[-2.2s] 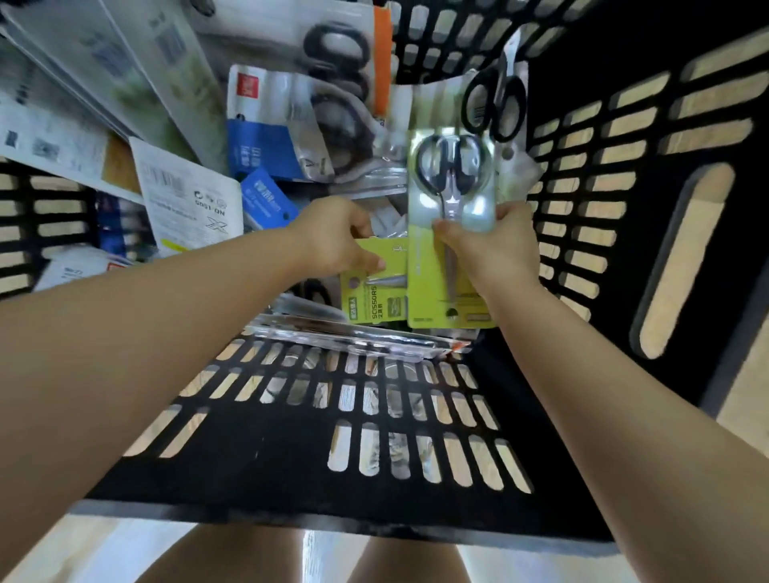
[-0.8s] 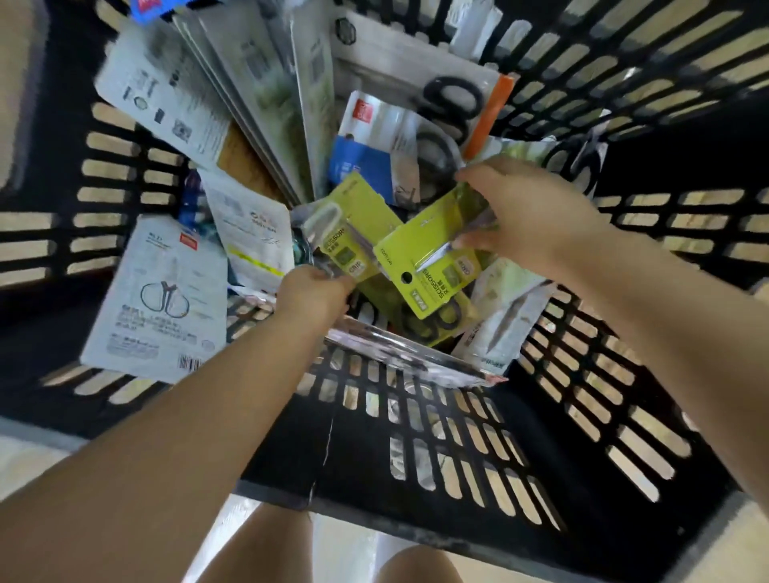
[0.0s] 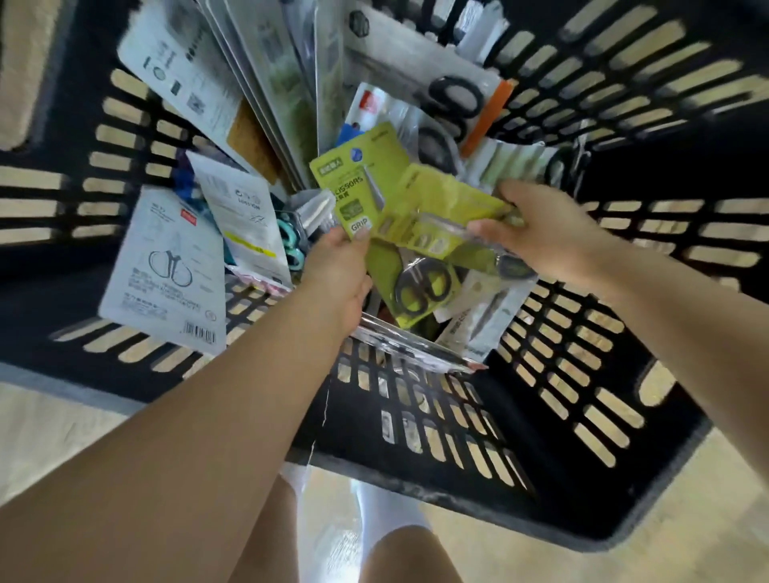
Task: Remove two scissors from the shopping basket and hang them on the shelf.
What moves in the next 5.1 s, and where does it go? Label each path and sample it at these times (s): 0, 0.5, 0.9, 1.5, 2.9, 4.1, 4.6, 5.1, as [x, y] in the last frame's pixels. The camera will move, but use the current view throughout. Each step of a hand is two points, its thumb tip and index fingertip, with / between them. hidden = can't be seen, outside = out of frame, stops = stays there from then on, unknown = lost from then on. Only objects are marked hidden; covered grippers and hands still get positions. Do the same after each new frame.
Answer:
green-carded black scissors: [384, 228] [306, 182] hidden hidden hidden hidden hidden hidden

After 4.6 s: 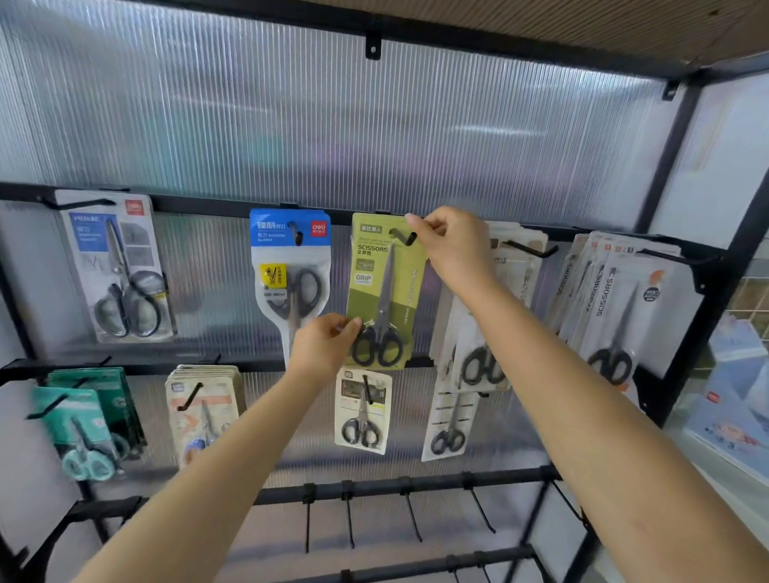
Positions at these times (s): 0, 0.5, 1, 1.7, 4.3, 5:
left hand: [358, 315]/[358, 330] [337, 313]/[328, 326] outside outside outside outside
right hand: [409, 212]/[419, 239] [441, 242]/[448, 227] outside outside outside outside

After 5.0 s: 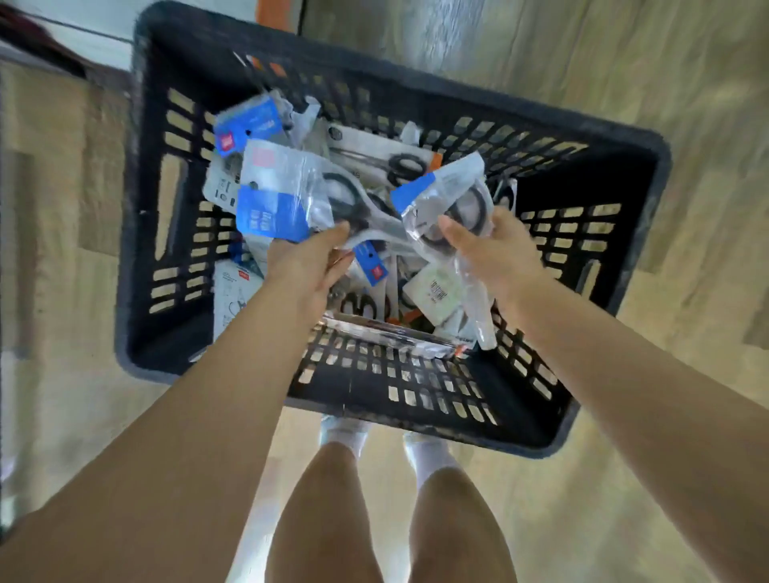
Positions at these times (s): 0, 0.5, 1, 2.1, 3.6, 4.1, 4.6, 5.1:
scissors in blue-and-white sleeve: [454, 228] [340, 195] hidden hidden hidden hidden hidden hidden

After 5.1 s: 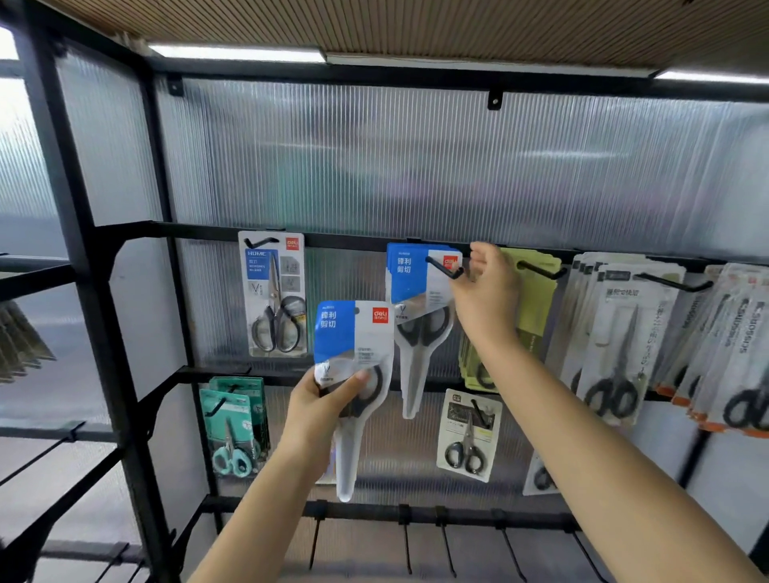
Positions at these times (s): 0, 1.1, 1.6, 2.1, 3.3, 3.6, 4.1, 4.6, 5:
scissors in blue-and-white sleeve: [353, 382] [451, 353] [436, 336] [424, 316] hidden hidden hidden hidden hidden
left hand: [364, 375]/[358, 362] [440, 357]/[447, 354] [429, 347]/[428, 356] [412, 328]/[399, 351] unknown
right hand: [457, 265]/[470, 244] [468, 262]/[472, 267] [455, 259]/[456, 264] [453, 264]/[459, 243] unknown

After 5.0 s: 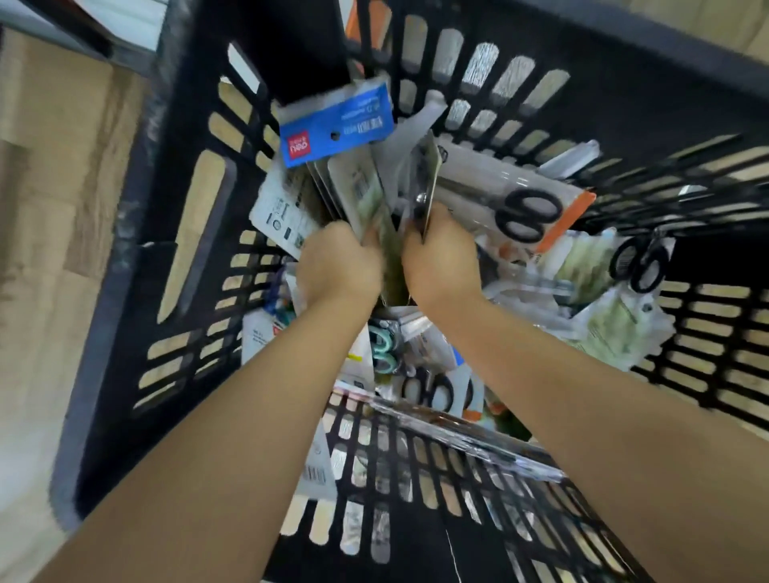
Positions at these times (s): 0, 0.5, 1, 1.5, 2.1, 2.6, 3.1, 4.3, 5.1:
green-carded black scissors: [423, 192] [472, 214] [563, 278] [556, 285] [572, 281] [512, 297] [556, 316] hidden hidden
green-carded black scissors: [364, 207] [388, 194] [497, 239] [492, 244] [467, 281] [408, 313] [383, 335] hidden hidden
left hand: [369, 219]/[349, 243] [390, 226]/[375, 245] [462, 265]/[434, 259] [480, 233]/[515, 285] [450, 271]/[450, 253] [406, 313]/[416, 309] [374, 335]/[382, 322] unknown
right hand: [412, 219]/[413, 221] [467, 231]/[454, 240] [531, 284]/[537, 280] [584, 239]/[578, 220] [553, 240]/[541, 224] [488, 306]/[499, 245] [559, 293]/[544, 279] unknown

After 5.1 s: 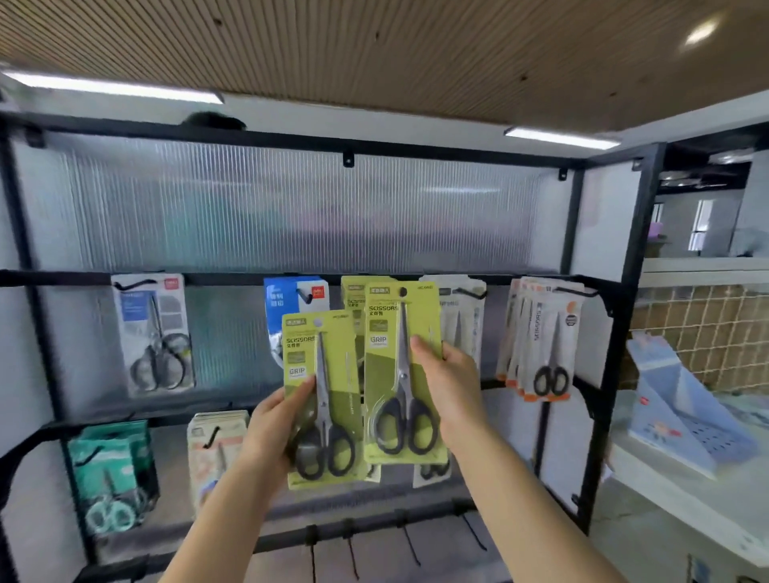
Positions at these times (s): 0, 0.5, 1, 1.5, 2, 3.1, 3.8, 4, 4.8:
green-carded black scissors: [404, 370] [389, 362] [373, 337] [377, 282] hidden hidden hidden hidden hidden
green-carded black scissors: [322, 399] [313, 395] [306, 397] [364, 372] [387, 368] [373, 349] [373, 349] hidden hidden
left hand: [319, 380]/[325, 393] [313, 374]/[323, 383] [306, 373]/[315, 380] [360, 357]/[370, 371] [379, 375]/[371, 391] [340, 368]/[337, 389] [555, 554]/[540, 534] outside outside
right hand: [414, 337]/[408, 347] [398, 329]/[398, 342] [379, 321]/[395, 354] [404, 290]/[399, 296] [400, 284]/[425, 313] [401, 288]/[410, 290] [649, 559]/[655, 541] outside outside

